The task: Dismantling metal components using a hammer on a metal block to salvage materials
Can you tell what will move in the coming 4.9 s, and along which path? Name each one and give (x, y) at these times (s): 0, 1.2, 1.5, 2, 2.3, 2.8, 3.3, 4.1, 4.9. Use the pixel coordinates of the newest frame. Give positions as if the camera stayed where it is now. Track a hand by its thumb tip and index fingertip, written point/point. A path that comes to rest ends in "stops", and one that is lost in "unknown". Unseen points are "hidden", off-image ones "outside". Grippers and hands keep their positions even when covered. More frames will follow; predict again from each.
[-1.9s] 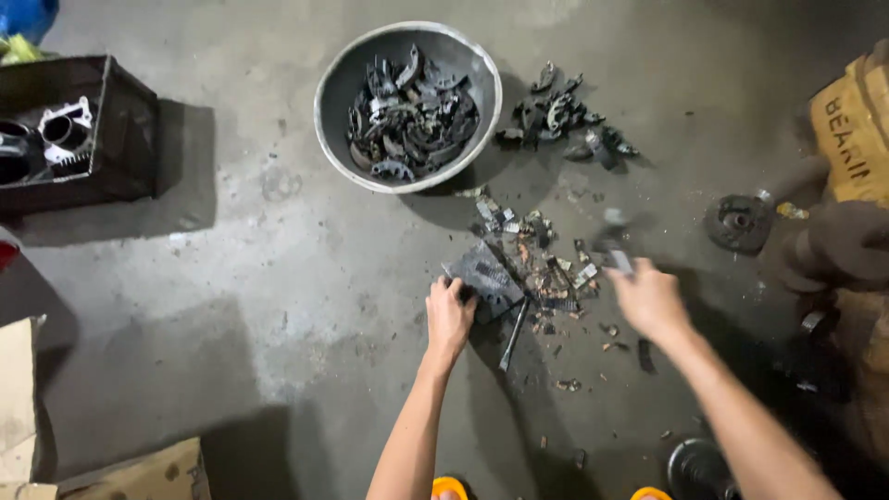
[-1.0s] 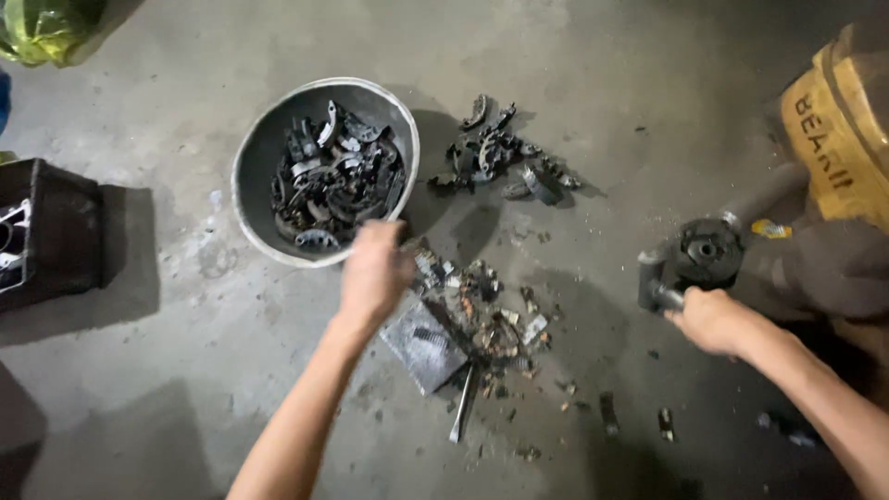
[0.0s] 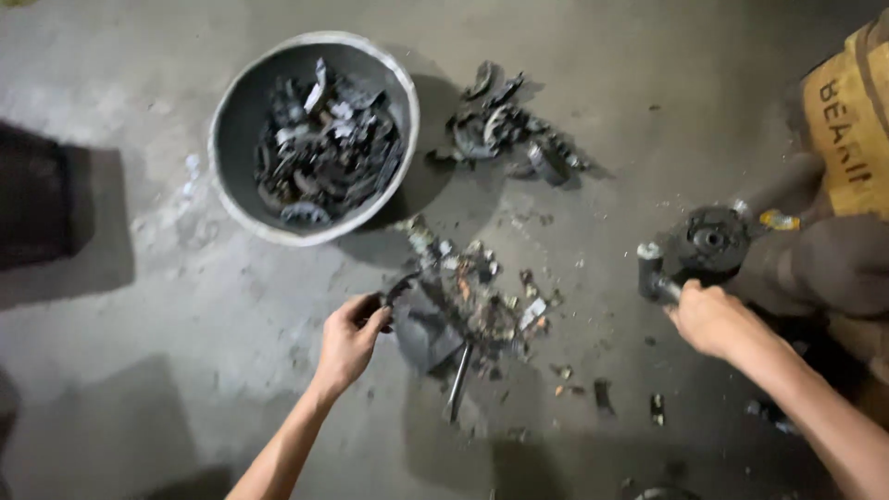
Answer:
hammer: (658, 281) (447, 305) (461, 318) (505, 299) (661, 283) (667, 278) (647, 264) (678, 268) (447, 320)
dark curved brake shoe: (390, 294) (414, 327) (418, 329) (418, 331) (411, 343) hidden hidden hidden hidden
dark curved brake shoe: (444, 157) (444, 157) (444, 157) (444, 157) (444, 157) (444, 157) (436, 217) (422, 316) (409, 325)
left hand: (382, 314)/(382, 307) (441, 346)/(429, 332) (445, 350)/(432, 336) (442, 349)/(432, 337) (423, 359)/(419, 338) (322, 237)/(306, 181) (445, 176)/(437, 147) (418, 332)/(425, 306) (437, 342)/(426, 327)
right hand: (671, 306)/(696, 311) (446, 351)/(460, 326) (461, 347)/(480, 341) (503, 335)/(519, 323) (659, 308)/(671, 321) (671, 305)/(691, 308) (664, 293)/(685, 298) (686, 302)/(709, 309) (453, 352)/(469, 336)

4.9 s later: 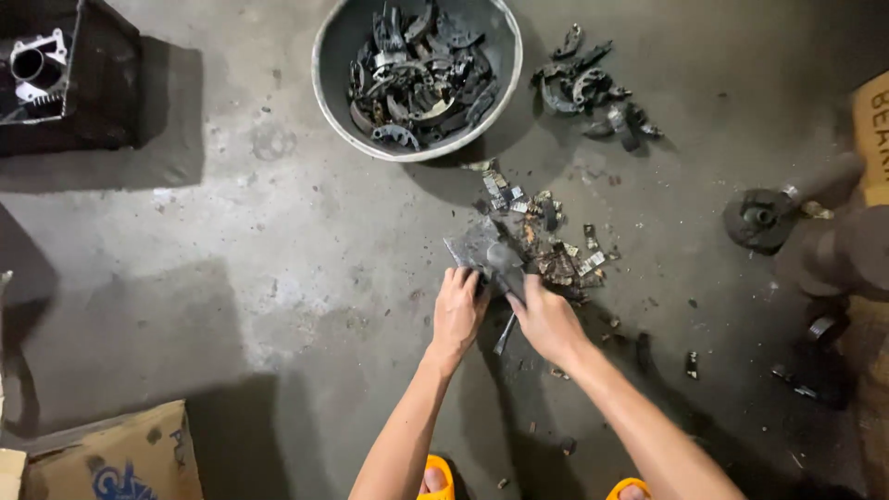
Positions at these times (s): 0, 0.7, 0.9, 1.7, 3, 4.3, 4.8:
hammer: (508, 269) (549, 233) (514, 261) (529, 250) (503, 196) (675, 255) (658, 255)
left hand: (491, 293)/(483, 278) (493, 292)/(484, 281) (490, 291)/(481, 281) (489, 295)/(481, 285) (478, 275)/(464, 273) (503, 292)/(491, 278) (582, 186)/(598, 161)
right hand: (513, 299)/(528, 287) (528, 263)/(544, 261) (521, 297)/(535, 290) (503, 273)/(523, 275) (498, 246)/(517, 244) (671, 294)/(695, 285) (689, 295)/(692, 281)

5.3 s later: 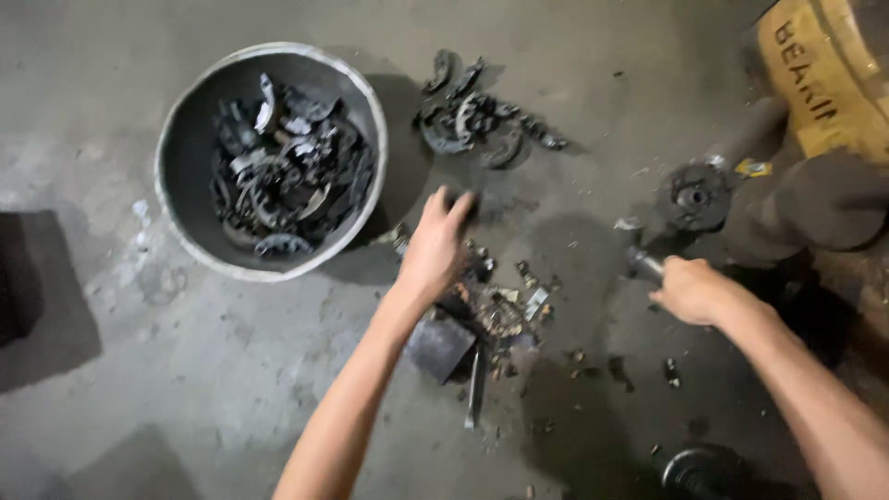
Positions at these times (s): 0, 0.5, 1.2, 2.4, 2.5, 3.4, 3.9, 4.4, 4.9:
hammer: (638, 253) (614, 273) (470, 355) (633, 258) (644, 260) (630, 254) (569, 290) (444, 325) (447, 309)
wide curved brake shoe: (465, 208) (429, 281) (418, 332) (355, 332) (299, 281) hidden hidden hidden hidden
grey curved brake shoe: (469, 114) (469, 114) (469, 114) (469, 114) (469, 114) (460, 161) (407, 334) stops
left hand: (461, 230)/(472, 200) (436, 305)/(443, 299) (424, 339)/(407, 338) (367, 331)/(351, 340) (317, 278)/(304, 291) (463, 178)/(451, 179) (421, 333)/(411, 326) (421, 333)/(408, 332) (421, 334)/(409, 333)
right hand: (661, 296)/(679, 298) (592, 318)/(621, 314) (459, 379)/(470, 354) (622, 299)/(645, 290) (636, 296)/(658, 298) (640, 297)/(662, 288) (553, 328)/(576, 322) (458, 368)/(471, 351) (464, 346)/(474, 342)

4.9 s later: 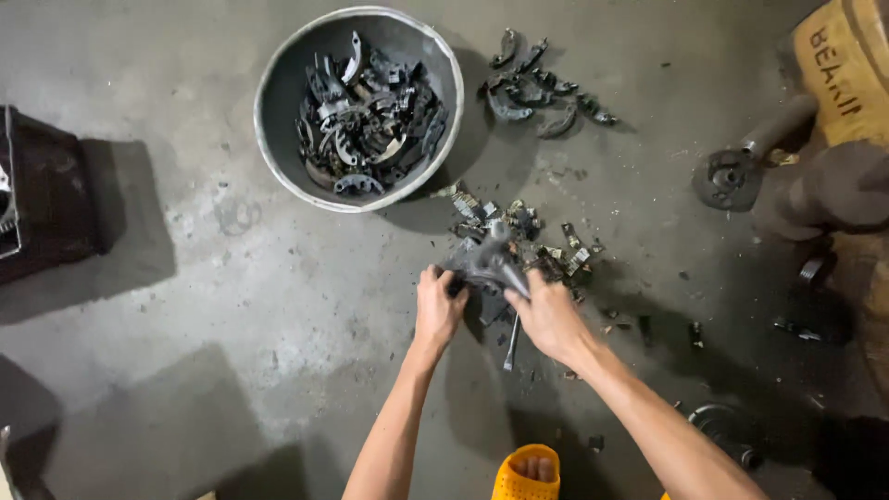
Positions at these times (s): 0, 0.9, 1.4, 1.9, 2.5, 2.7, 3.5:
hammer: (500, 261) (507, 251) (516, 256) (667, 233) (637, 228) (627, 221) (630, 221)
grey curved brake shoe: (467, 278) (472, 284) (469, 288) (425, 306) hidden hidden hidden
left hand: (469, 290)/(457, 289) (464, 296)/(447, 295) (463, 297)/(445, 300) (420, 317)/(410, 317) (466, 202)/(460, 169) (495, 154)/(496, 132) (436, 101)/(418, 45)
right hand: (514, 295)/(522, 294) (513, 296)/(526, 286) (511, 300)/(528, 296) (663, 268)/(680, 277) (653, 255)/(669, 262) (653, 247)/(665, 249) (660, 247)/(666, 255)

